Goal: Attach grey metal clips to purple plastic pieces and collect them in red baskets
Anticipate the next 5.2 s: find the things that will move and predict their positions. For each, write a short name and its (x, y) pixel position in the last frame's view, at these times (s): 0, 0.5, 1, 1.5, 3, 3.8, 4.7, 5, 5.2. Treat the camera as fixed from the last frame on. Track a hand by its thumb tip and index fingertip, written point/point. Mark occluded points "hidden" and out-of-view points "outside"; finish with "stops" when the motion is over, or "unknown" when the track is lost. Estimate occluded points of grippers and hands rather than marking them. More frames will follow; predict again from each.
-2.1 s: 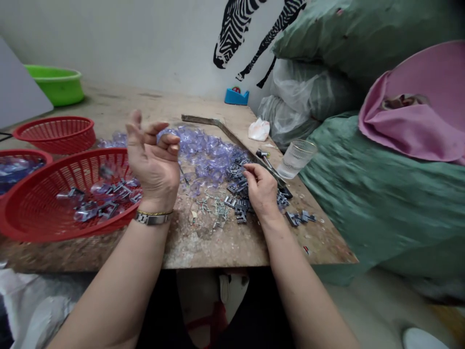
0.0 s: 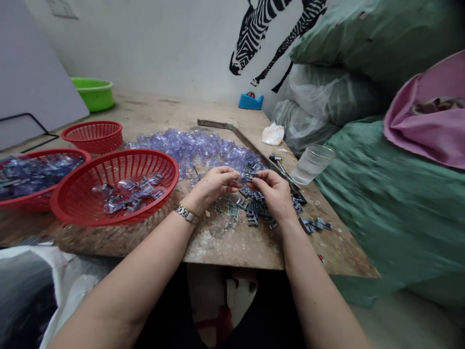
right hand: (252, 179)/(255, 179) (249, 179)/(252, 183) (250, 179)/(253, 181) (248, 180)/(251, 183) (244, 181)/(249, 173) (243, 181)/(246, 173) (247, 177)/(243, 178) stops

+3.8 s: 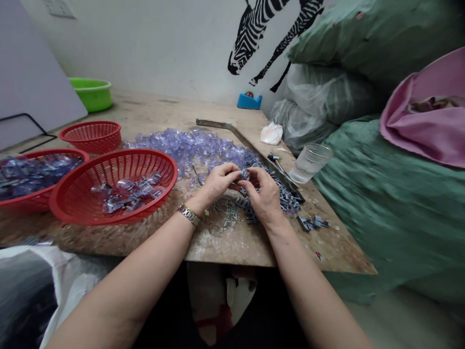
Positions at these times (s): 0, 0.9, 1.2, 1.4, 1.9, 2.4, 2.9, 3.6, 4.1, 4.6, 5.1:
left hand: (244, 173)/(239, 178) (241, 172)/(238, 181) (240, 174)/(238, 181) (239, 177)/(237, 184) (241, 181)/(237, 186) (246, 180)/(239, 185) (248, 180)/(240, 187) (246, 179)/(238, 187) (245, 179)/(239, 188) (247, 168)/(240, 175) (136, 121)/(157, 118)
right hand: (242, 180)/(244, 172) (246, 176)/(241, 177) (243, 178)/(241, 176) (243, 180)/(242, 177) (243, 179)/(242, 180) (245, 177)/(246, 181) (245, 177)/(247, 182) (244, 176)/(243, 177) (246, 177)/(246, 179) (253, 170)/(250, 164) (247, 175)/(241, 171)

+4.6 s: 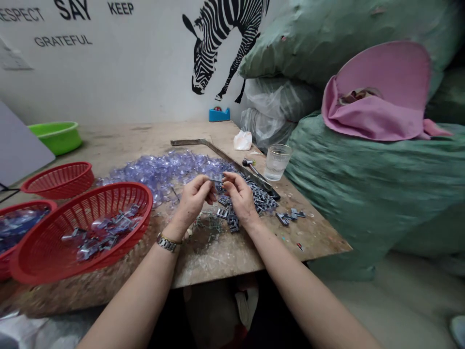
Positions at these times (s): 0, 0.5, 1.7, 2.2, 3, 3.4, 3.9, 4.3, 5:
left hand: (216, 182)/(213, 189) (97, 165)/(118, 157) (204, 188)/(210, 189) (204, 188)/(209, 189) (206, 188)/(211, 190) (205, 188)/(210, 190) (202, 189)/(208, 189) (202, 187)/(208, 188) (200, 186)/(206, 186)
right hand: (224, 182)/(222, 176) (220, 187)/(215, 185) (210, 178)/(214, 170) (218, 168)/(213, 166) (212, 163)/(214, 163) (219, 167)/(219, 169) (228, 174)/(229, 180) (231, 182)/(227, 179) (232, 179)/(231, 173)

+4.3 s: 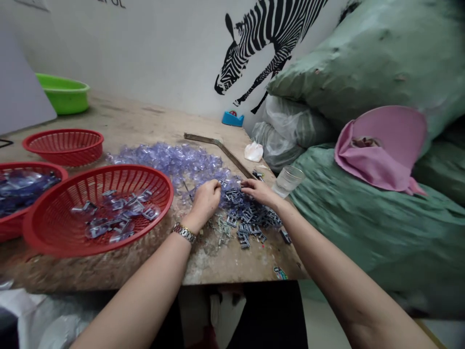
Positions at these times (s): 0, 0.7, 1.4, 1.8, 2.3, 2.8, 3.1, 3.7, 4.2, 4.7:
purple plastic piece: hidden hidden hidden hidden (227, 189) (222, 191) (218, 188) (220, 189) (222, 191) (225, 193)
left hand: (217, 189)/(222, 191) (216, 188)/(221, 189) (220, 189)/(224, 192) (218, 188)/(222, 189) (229, 184)/(227, 190) (226, 182)/(221, 187) (218, 179)/(213, 182) (220, 183)/(217, 186) (221, 186)/(219, 189) (225, 189)/(223, 190)
right hand: (242, 190)/(237, 186) (248, 188)/(247, 182) (248, 194)/(247, 190) (247, 206)/(245, 197) (245, 192)/(243, 176) (228, 194)/(225, 181) (225, 198)/(229, 198) (232, 200)/(232, 200) (236, 196)/(237, 197) (237, 195)/(238, 197)

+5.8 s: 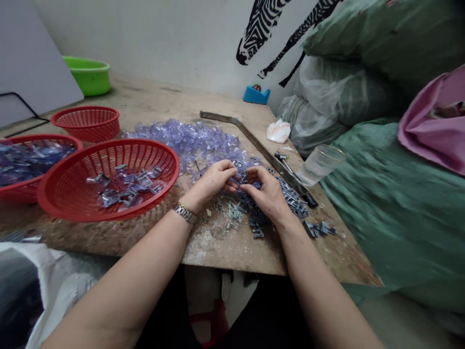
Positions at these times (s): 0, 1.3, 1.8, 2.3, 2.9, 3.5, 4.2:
purple plastic piece: (238, 175) hidden hidden hidden (250, 174) (251, 173) (244, 167)
grey metal clip: (244, 176) hidden hidden hidden (253, 174) (255, 175) (250, 172)
left hand: (238, 171)/(235, 173) (260, 176)/(263, 181) (267, 181)/(271, 186) (259, 179)/(267, 179) (248, 177)/(249, 180) (250, 170)/(246, 173) (241, 166)/(238, 166)

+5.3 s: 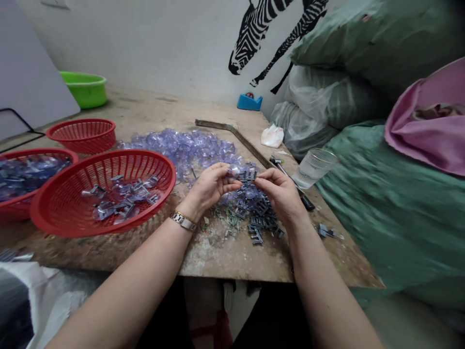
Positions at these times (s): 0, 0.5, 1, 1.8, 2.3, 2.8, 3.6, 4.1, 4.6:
purple plastic piece: (235, 174) (243, 180) (247, 181) (247, 179) (241, 176) (244, 177) (246, 179) (246, 182) (242, 182)
left hand: (231, 170)/(229, 169) (245, 181)/(242, 186) (248, 182)/(245, 188) (248, 176)/(242, 181) (238, 171)/(232, 175) (242, 177)/(239, 179) (248, 180)/(242, 184) (248, 185)/(242, 188) (241, 178)/(238, 179)
right hand: (255, 180)/(260, 181) (258, 179)/(263, 179) (254, 181)/(259, 182) (253, 176)/(257, 179) (248, 179)/(253, 182) (251, 178)/(255, 175) (253, 176)/(260, 178) (250, 178)/(255, 183) (249, 184)/(244, 183)

